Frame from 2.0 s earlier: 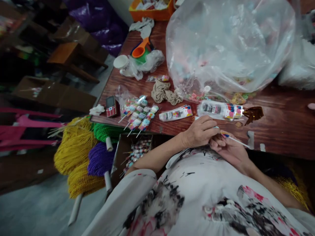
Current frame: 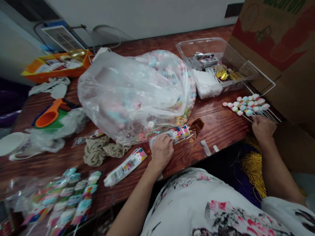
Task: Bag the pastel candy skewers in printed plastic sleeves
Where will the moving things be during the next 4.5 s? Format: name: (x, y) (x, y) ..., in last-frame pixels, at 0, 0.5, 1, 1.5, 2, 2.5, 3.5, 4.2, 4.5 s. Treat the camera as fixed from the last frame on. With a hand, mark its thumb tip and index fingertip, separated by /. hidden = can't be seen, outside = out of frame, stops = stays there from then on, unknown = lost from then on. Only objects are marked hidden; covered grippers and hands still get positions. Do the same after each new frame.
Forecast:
pastel candy skewer with blue and white candies: (236, 109) (231, 110) (191, 132) (188, 137) (188, 141) (185, 147) (186, 154) (183, 150) (185, 151)
printed plastic sleeve: (172, 135) (173, 137) (173, 139) (174, 139) (177, 143) (176, 147) (180, 155) (178, 153) (183, 152)
left hand: (171, 140)/(172, 142) (168, 142)/(170, 143) (170, 142)/(170, 143) (174, 144)/(176, 145) (180, 149)/(181, 140) (183, 150)/(177, 147) (191, 157)/(188, 154) (179, 159)/(179, 154) (181, 155)/(182, 150)
right hand: (254, 118)/(254, 119) (244, 122)/(242, 118) (212, 132)/(205, 129) (208, 135)/(203, 135) (209, 141)/(202, 141) (205, 148)/(198, 149) (194, 153)/(191, 152) (204, 145)/(199, 147) (199, 151)/(196, 155)

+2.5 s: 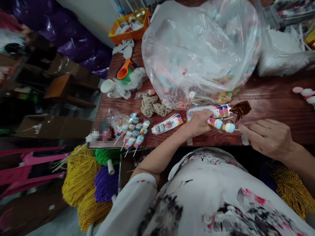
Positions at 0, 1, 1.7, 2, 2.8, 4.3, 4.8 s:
pastel candy skewer with blue and white candies: (219, 124) (218, 131) (216, 126) (218, 128) (220, 133) (211, 148) (209, 148)
printed plastic sleeve: (210, 121) (212, 130) (211, 127) (217, 128) (220, 133) (211, 148) (210, 148)
left hand: (216, 126)/(211, 122) (224, 136)/(221, 131) (211, 132)/(211, 129) (213, 130)/(216, 126) (227, 124)/(222, 129) (232, 145)/(223, 149) (228, 143)/(221, 147)
right hand: (249, 131)/(239, 129) (232, 132)/(228, 130) (246, 128)/(238, 129) (238, 132)/(232, 135) (229, 121)/(221, 115) (232, 136)/(231, 141) (231, 143)/(223, 141)

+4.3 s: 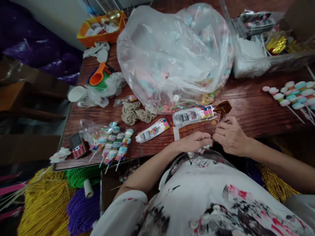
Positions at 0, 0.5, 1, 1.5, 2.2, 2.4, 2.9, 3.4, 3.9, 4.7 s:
pastel candy skewer with blue and white candies: (199, 150) (198, 150) (196, 141) (191, 138) (190, 137) (194, 140) (196, 140) (193, 138) (196, 139) (198, 141)
printed plastic sleeve: (199, 150) (198, 150) (196, 141) (191, 138) (190, 137) (194, 140) (196, 140) (193, 138) (196, 139) (198, 141)
gold twist tie: hidden hidden hidden hidden hidden hidden hidden (233, 106) (239, 122) (240, 130)
left hand: (217, 145)/(210, 150) (213, 143)/(208, 148) (202, 139)/(202, 143) (198, 128)/(197, 135) (198, 129)/(198, 134) (202, 131)/(201, 133) (202, 131)/(201, 134) (199, 130)/(198, 134) (201, 131)/(201, 134) (205, 134)/(205, 134)
right hand: (217, 136)/(217, 140) (217, 143)/(209, 142) (220, 128)/(218, 133) (225, 100)/(223, 100) (229, 96)/(224, 97) (234, 105)/(233, 104) (249, 116)/(247, 115) (236, 108)/(232, 110) (247, 119)/(244, 119) (241, 128)/(241, 130)

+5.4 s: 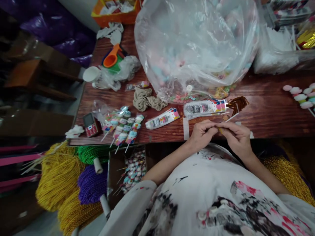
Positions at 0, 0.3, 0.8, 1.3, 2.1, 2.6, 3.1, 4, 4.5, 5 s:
pastel candy skewer with blue and white candies: (211, 134) (211, 134) (212, 134) (212, 134) (205, 151) (207, 149) (220, 140) (241, 108) (219, 132) (196, 138)
printed plastic sleeve: (210, 134) (211, 134) (212, 134) (209, 140) (205, 151) (207, 149) (220, 140) (242, 106) (219, 132) (196, 138)
gold twist tie: (220, 130) (218, 128) (216, 125) (220, 125) (222, 152) (224, 161) (228, 154) (229, 125) (225, 119) hidden
left hand: (217, 130)/(220, 133) (216, 130)/(218, 133) (217, 128)/(216, 134) (224, 130)/(220, 137) (219, 161)/(217, 158) (220, 164)/(219, 157) (215, 142)/(215, 137) (216, 105)/(228, 107) (224, 131)/(224, 120) (199, 145)/(205, 140)
right hand: (220, 129)/(214, 127) (221, 129)/(215, 126) (220, 130)/(220, 117) (223, 132)/(224, 132) (227, 160)/(220, 160) (225, 158)/(223, 159) unknown

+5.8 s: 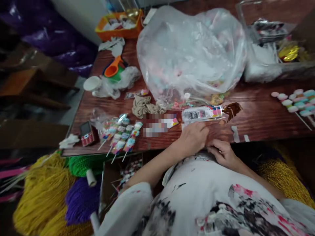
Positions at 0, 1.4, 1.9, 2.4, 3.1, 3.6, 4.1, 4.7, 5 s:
pastel candy skewer with pink and white candies: hidden (293, 114) (293, 117) (259, 102) (223, 116) (214, 117) (216, 116) (213, 117) (211, 117)
left hand: (201, 136)/(203, 135) (202, 113)/(200, 115) (201, 115)/(201, 116) (200, 115)/(200, 117) (201, 115)/(198, 116) (201, 117)/(200, 118) (201, 116)/(199, 118) (202, 120)/(207, 110) (201, 118)/(205, 113)
right hand: (209, 147)/(207, 150) outside (313, 96)/outside (276, 113)/(274, 110) (247, 122)/(242, 121) (240, 121)/(234, 119) (241, 123)/(234, 120) (237, 124)/(231, 121) (236, 125)/(229, 122)

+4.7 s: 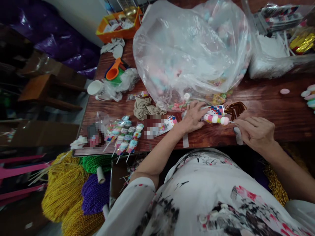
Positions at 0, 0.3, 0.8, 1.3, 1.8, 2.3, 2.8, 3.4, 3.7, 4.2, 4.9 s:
pastel candy skewer with pink and white candies: (214, 119) (213, 118) (213, 121) (212, 124) (212, 128) (212, 134) (219, 131) (219, 126) (218, 135) (217, 138) hidden
printed plastic sleeve: (206, 117) (206, 117) (207, 119) (207, 123) (209, 127) (212, 134) (219, 131) (219, 126) (218, 135) (216, 138) hidden
gold twist tie: hidden hidden hidden hidden hidden hidden hidden (229, 118) (226, 122) (224, 120) (221, 121)
left hand: (204, 121)/(209, 110) (203, 119)/(207, 114) (203, 118)/(204, 114) (212, 130)/(207, 125) (219, 135)/(221, 130) (229, 126)/(228, 127) (230, 123)/(225, 129) (224, 117)/(224, 114) (223, 128)/(221, 133) (220, 126)/(216, 133) (222, 138)/(216, 143)
right hand: (241, 126)/(234, 123) (239, 128)/(231, 124) (236, 130)/(232, 130) (237, 131)/(232, 129) (224, 130)/(222, 133) (230, 126)/(229, 128) (232, 119)/(233, 121) (226, 124)/(226, 125) (226, 125)/(226, 129) (223, 123)/(221, 122) (225, 131)/(226, 135)

